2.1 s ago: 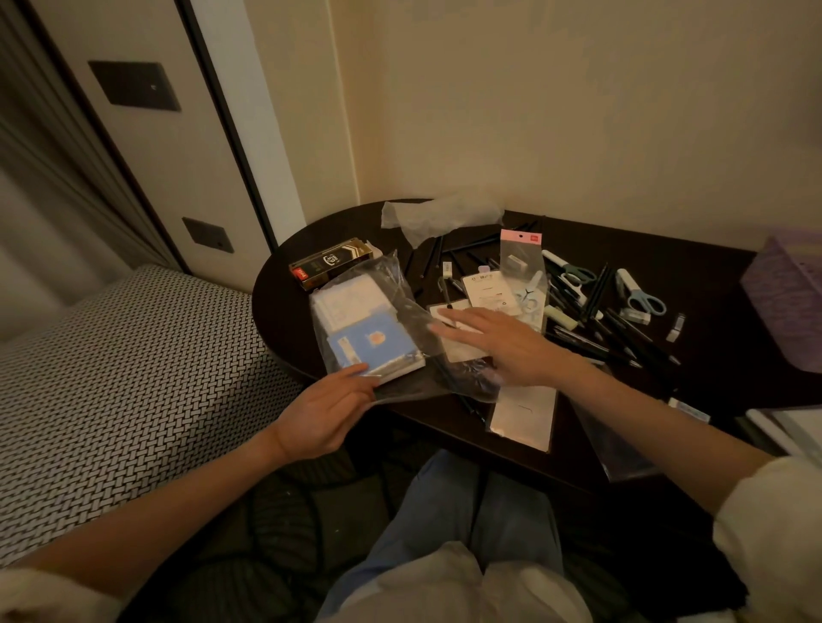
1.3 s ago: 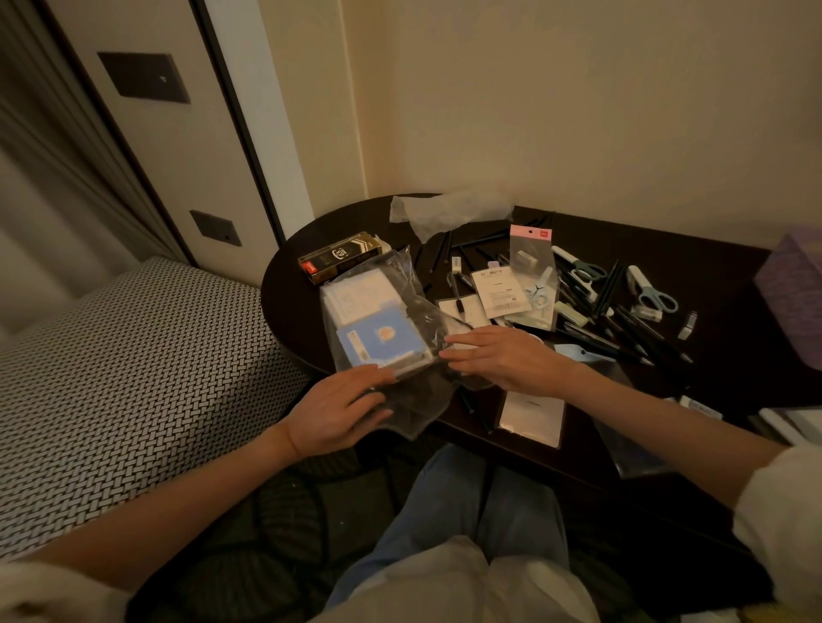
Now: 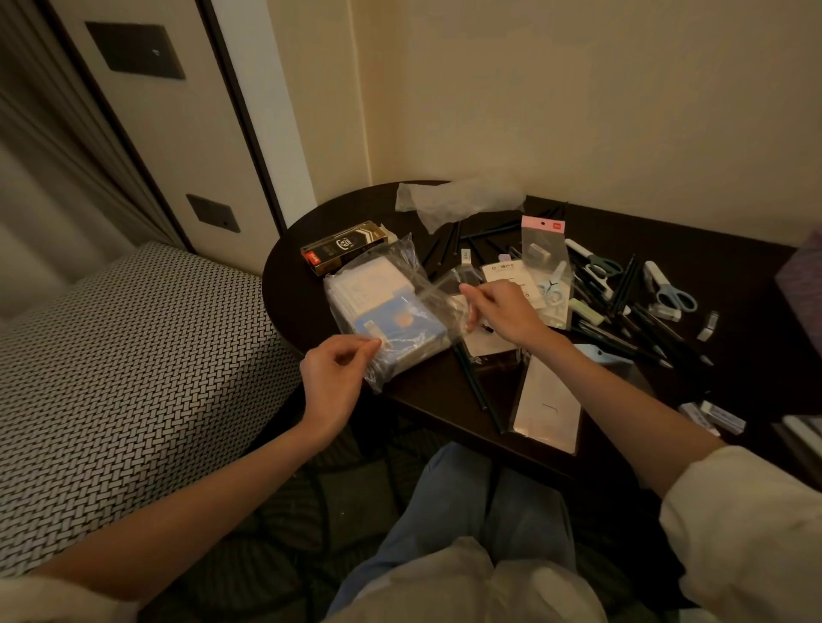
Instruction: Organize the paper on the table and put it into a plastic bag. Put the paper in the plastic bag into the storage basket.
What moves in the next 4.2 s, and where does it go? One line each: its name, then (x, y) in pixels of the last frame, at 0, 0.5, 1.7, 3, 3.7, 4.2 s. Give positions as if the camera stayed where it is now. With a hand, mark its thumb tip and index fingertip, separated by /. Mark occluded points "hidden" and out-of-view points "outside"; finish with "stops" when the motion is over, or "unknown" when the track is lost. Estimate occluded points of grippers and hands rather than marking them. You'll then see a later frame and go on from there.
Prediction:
clear bag of blue and white notepads: (389, 315) (390, 314) (392, 305) (571, 226) outside outside
purple storage basket: (807, 293) (807, 293) (807, 293) (807, 293) (807, 293) outside
left hand: (375, 340)/(377, 339) (367, 336)/(373, 350) (403, 305)/(384, 316) (550, 205)/(533, 223) (728, 220)/(733, 239) outside
right hand: (461, 286)/(470, 322) (449, 293)/(467, 305) (422, 302)/(432, 321) (602, 175)/(574, 224) outside outside

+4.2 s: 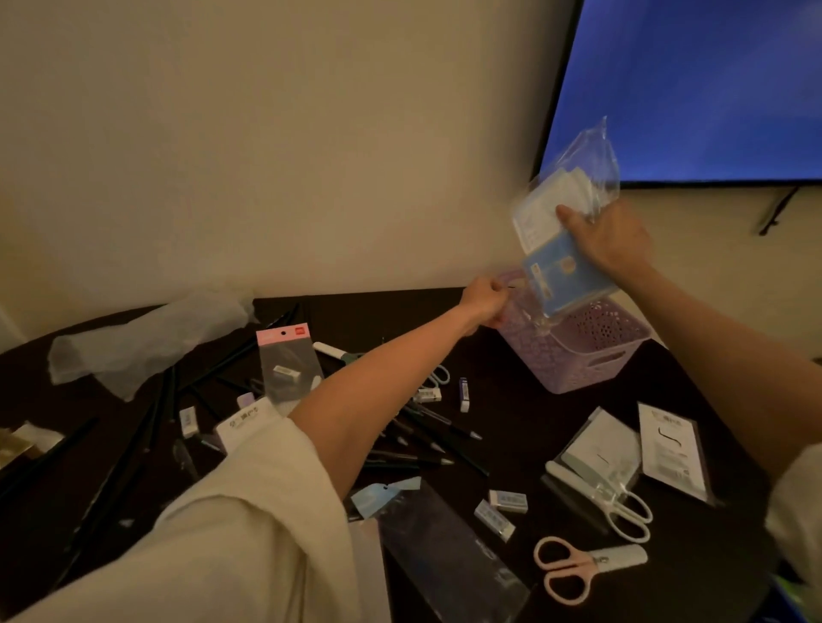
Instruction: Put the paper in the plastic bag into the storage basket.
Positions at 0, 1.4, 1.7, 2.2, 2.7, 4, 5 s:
clear bag of blue and white notepads: (564, 241) (462, 269) (409, 284) (237, 371) (121, 479) (125, 481) (153, 520)
purple storage basket: (572, 334) (408, 315) (320, 321) outside outside outside outside
left hand: (507, 289)/(507, 294) (380, 279)/(385, 286) (299, 281)/(296, 294) outside/(1, 498) outside outside outside
right hand: (559, 202)/(590, 220) (451, 224)/(476, 249) (404, 236)/(427, 263) (204, 306)/(249, 340) (68, 414)/(127, 440) (18, 461)/(126, 409) (84, 527)/(185, 432)

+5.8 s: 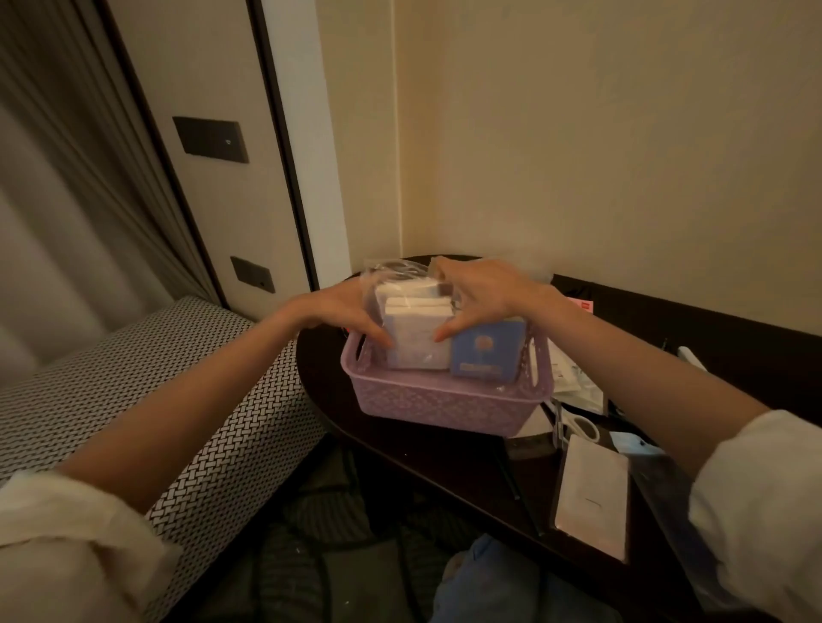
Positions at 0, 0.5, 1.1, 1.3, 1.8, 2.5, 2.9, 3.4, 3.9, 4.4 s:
clear bag of blue and white notepads: (447, 334) (383, 313) (309, 294) (299, 302) (288, 304) (311, 303) (303, 304) (325, 310) (331, 310) (339, 300)
purple storage basket: (446, 383) (405, 361) (336, 332) (325, 338) (321, 343) (338, 338) (334, 340) (352, 344) (358, 340) (370, 333)
small pale pink scissors: (387, 364) (387, 364) (387, 364) (382, 363) (384, 359) (408, 363) (417, 351) (440, 354) (450, 359) (467, 350)
black and gold pen box: (376, 314) (376, 314) (376, 314) (376, 314) (383, 296) (418, 302) (423, 311) (442, 315) (444, 322) (450, 324)
left hand: (391, 343)/(404, 284) (345, 338)/(334, 299) (280, 327)/(260, 302) (271, 333)/(248, 306) (266, 336)/(238, 308) (296, 331)/(264, 308) (290, 333)/(259, 311) (315, 338)/(281, 319) (329, 340)/(291, 322) (341, 305)/(295, 283)
right hand: (432, 338)/(441, 280) (372, 317)/(373, 254) (381, 336)/(395, 299) (362, 360)/(381, 311) (376, 343)/(374, 314) (384, 361)/(396, 316) (413, 353)/(404, 323) (426, 356)/(424, 323) (441, 340)/(430, 328) (484, 341)/(476, 319)

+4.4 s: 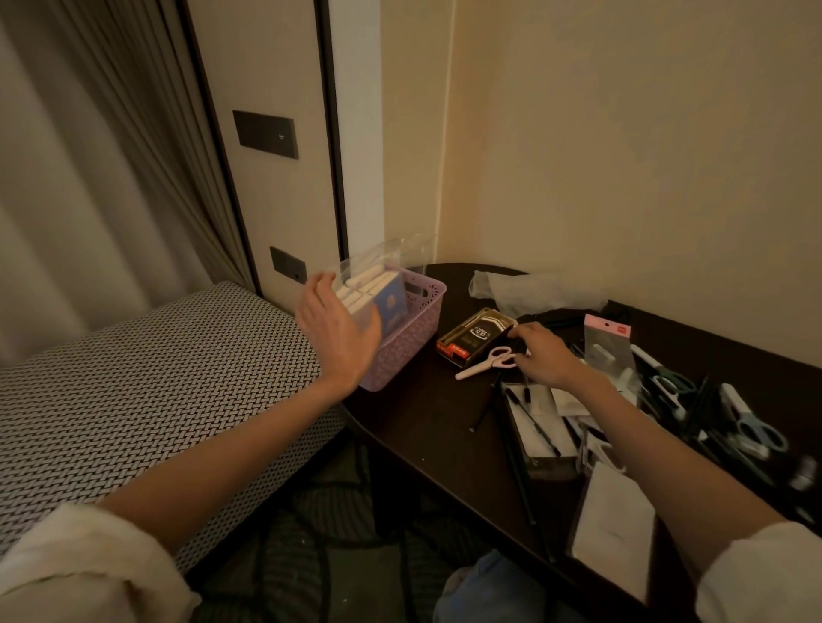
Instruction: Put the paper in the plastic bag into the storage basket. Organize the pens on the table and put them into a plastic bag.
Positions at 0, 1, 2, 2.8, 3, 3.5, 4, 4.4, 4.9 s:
purple storage basket: (398, 334) (366, 334) stops
bunch of dark green pencils: (520, 469) (520, 469) (536, 442) (571, 399) (584, 387) (626, 357) (655, 367) (659, 372) (630, 364)
left hand: (375, 303)/(333, 277) (492, 402)/(497, 383) (486, 398)/(481, 385) (497, 386)/(505, 393) (529, 398)/(534, 398) (513, 330)/(509, 338) (525, 343)/(522, 341) (526, 342)/(522, 337) (521, 348)/(518, 350)
right hand: (513, 354)/(507, 331) (587, 421)/(581, 400) (535, 450)/(542, 448) (557, 389)/(556, 397) (557, 369)/(551, 381) (623, 343)/(608, 348) (646, 351)/(632, 355) (652, 355)/(639, 357) (617, 350)/(607, 354)

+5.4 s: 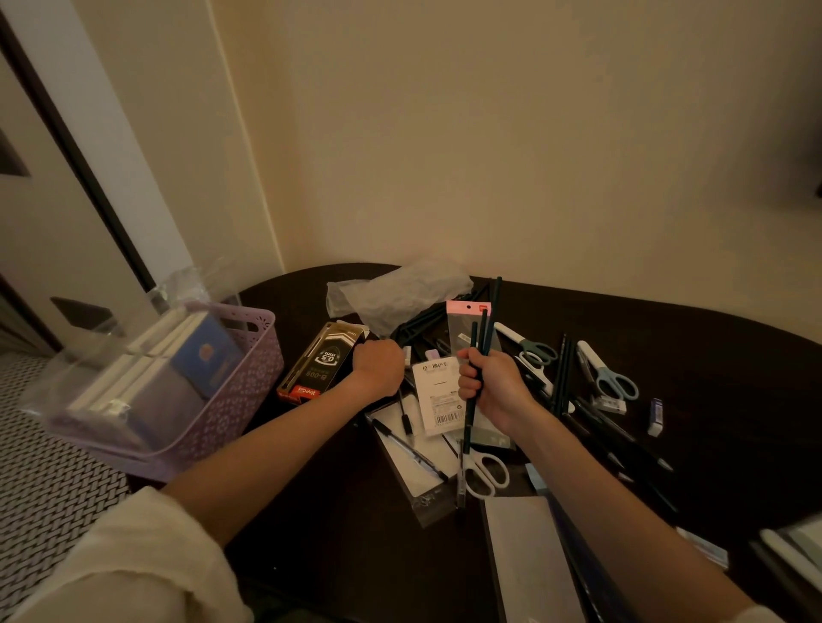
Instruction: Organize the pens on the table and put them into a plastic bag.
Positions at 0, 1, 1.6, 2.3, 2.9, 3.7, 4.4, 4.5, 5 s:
bunch of dark green pencils: (478, 360) (497, 303) (459, 331) (343, 380) (339, 399) (460, 319) (484, 323) (483, 321) (476, 313)
translucent plastic bag: (383, 297) (383, 297) (383, 297) (383, 297) (383, 297) (391, 299) (401, 294) (410, 296) (389, 290)
translucent plastic bag: hidden hidden hidden hidden hidden (428, 274) (439, 281) (444, 288) (431, 296)
clear packet with pink header: (467, 329) (539, 339) stops
left hand: (390, 362)/(387, 353) (422, 339)/(419, 341) (416, 300)/(421, 310) (323, 275)/(353, 265) (340, 319)/(369, 315) (351, 286)/(328, 282) (365, 283)/(365, 281) (381, 295)/(386, 291) (371, 311)/(365, 283)
right hand: (468, 354)/(457, 357) (481, 287)/(469, 300) (439, 320)/(418, 325) (324, 378)/(319, 399) (313, 395)/(326, 435) (439, 307)/(447, 311) (463, 310)/(470, 313) (457, 309)/(465, 309) (443, 319)/(455, 310)

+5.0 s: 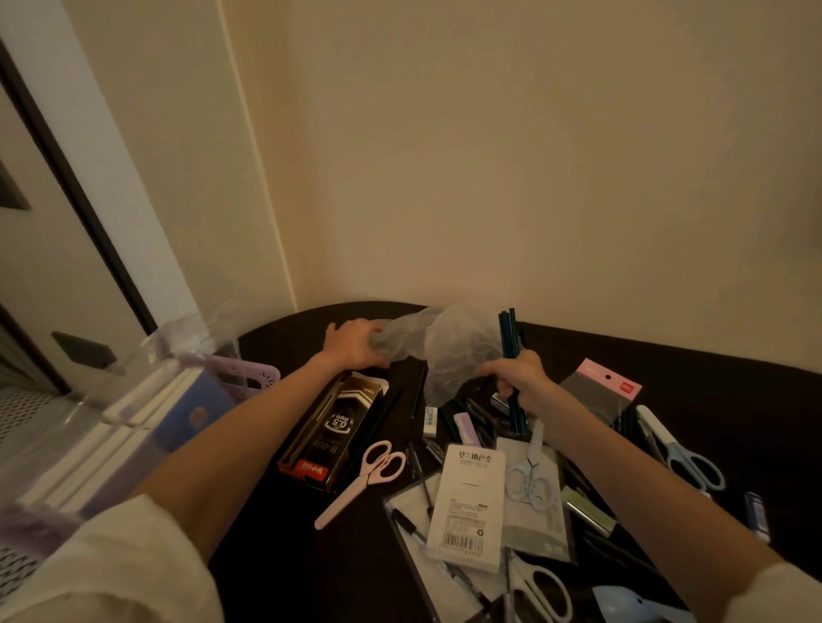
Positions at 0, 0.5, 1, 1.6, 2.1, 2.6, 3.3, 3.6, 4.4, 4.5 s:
bunch of dark green pencils: (514, 367) (487, 354) (486, 332) (494, 369) (477, 426) (599, 447) (494, 346) (435, 337) (352, 385) (348, 375)
translucent plastic bag: (411, 334) (390, 269) (369, 250) (397, 418) (341, 429) (321, 502) (378, 445) (362, 447) (332, 388) (328, 379)
translucent plastic bag: (462, 349) (442, 337) (427, 347) (460, 408) outside stops
left hand: (391, 361)/(384, 327) (341, 272)/(347, 279) (334, 253)/(346, 258) (421, 302)/(394, 329) (379, 372)/(366, 391) (441, 427)/(423, 431) (427, 339)/(435, 349) (396, 319)/(404, 324) (320, 307)/(339, 313) (304, 307)/(324, 313)
right hand: (476, 375)/(488, 363) (446, 350)/(469, 347) (447, 317)/(463, 312) (425, 370)/(422, 369) (418, 400)/(431, 427) (562, 389)/(600, 441) (460, 338)/(451, 362) (400, 331)/(425, 331) (451, 310)/(426, 271) (464, 307)/(449, 284)

